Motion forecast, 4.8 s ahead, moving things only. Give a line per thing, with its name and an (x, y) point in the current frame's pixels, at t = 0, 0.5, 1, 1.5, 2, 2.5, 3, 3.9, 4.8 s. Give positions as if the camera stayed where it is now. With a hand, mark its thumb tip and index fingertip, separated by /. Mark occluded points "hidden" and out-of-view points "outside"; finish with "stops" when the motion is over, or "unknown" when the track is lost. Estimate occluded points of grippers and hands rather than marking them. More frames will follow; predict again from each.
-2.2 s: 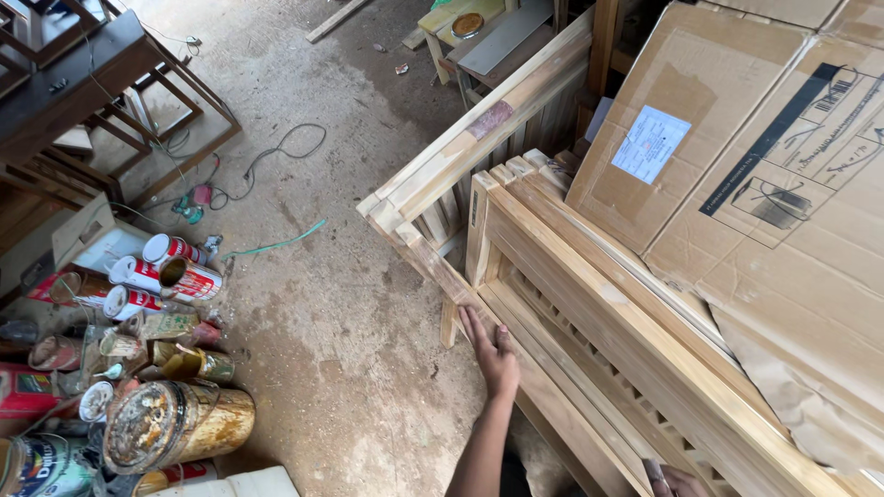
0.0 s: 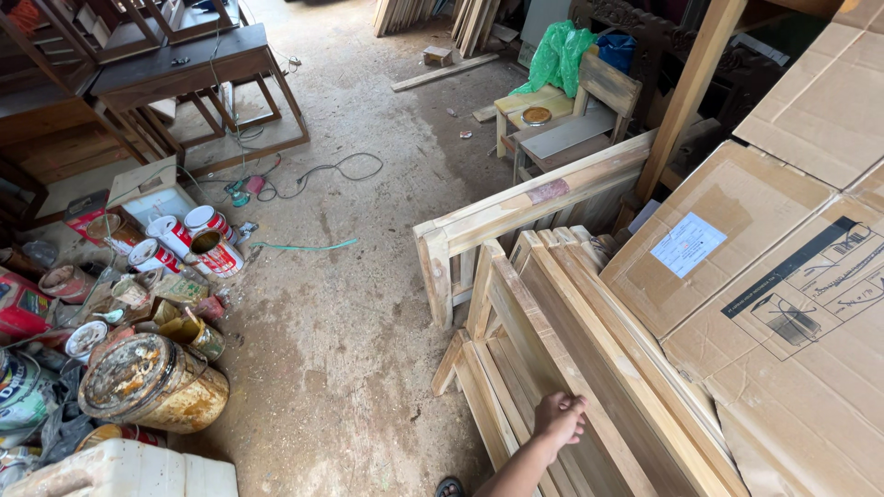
light wooden slatted frame panel: (587, 421) (571, 408) (572, 423) (574, 436) (584, 452) (614, 475) outside outside outside
left hand: (598, 383)/(598, 392) (578, 361)/(578, 388) (571, 367)/(570, 391) (564, 369)/(572, 399) (568, 379)/(571, 404) (584, 384)/(590, 407) (593, 399)/(595, 409) outside outside

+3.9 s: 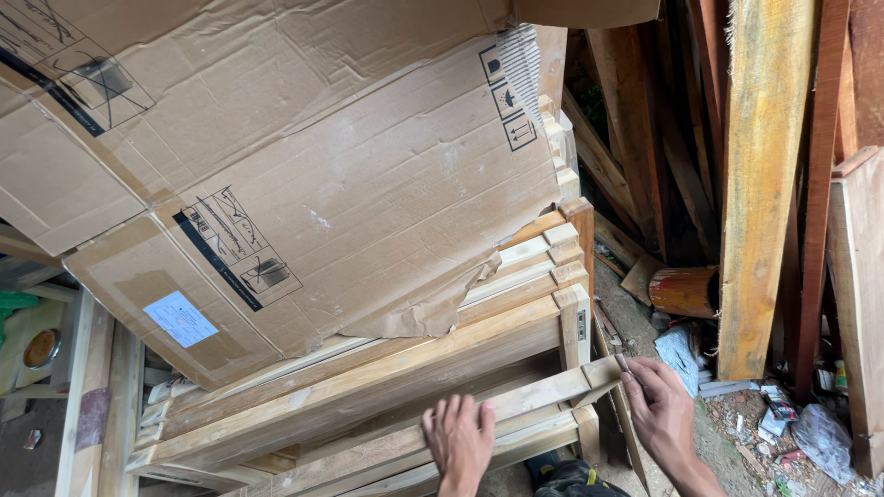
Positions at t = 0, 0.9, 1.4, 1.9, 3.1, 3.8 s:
light wooden slatted frame panel: (414, 445) (422, 423) (385, 425) (395, 442) (378, 428) (361, 409)
small folded piece of sandpaper: (623, 364) (582, 356) (587, 340) (621, 350) (575, 339) (510, 306)
left hand: (484, 403)/(473, 412) (558, 373)/(531, 375) (550, 372)/(529, 360) (555, 389)/(535, 376) (544, 403)/(521, 359) (515, 378)/(504, 339)
right hand: (624, 374)/(618, 361) (595, 368)/(589, 350) (582, 347)/(578, 336) (623, 352)/(618, 345) (572, 347)/(567, 331) (503, 320)/(501, 290)

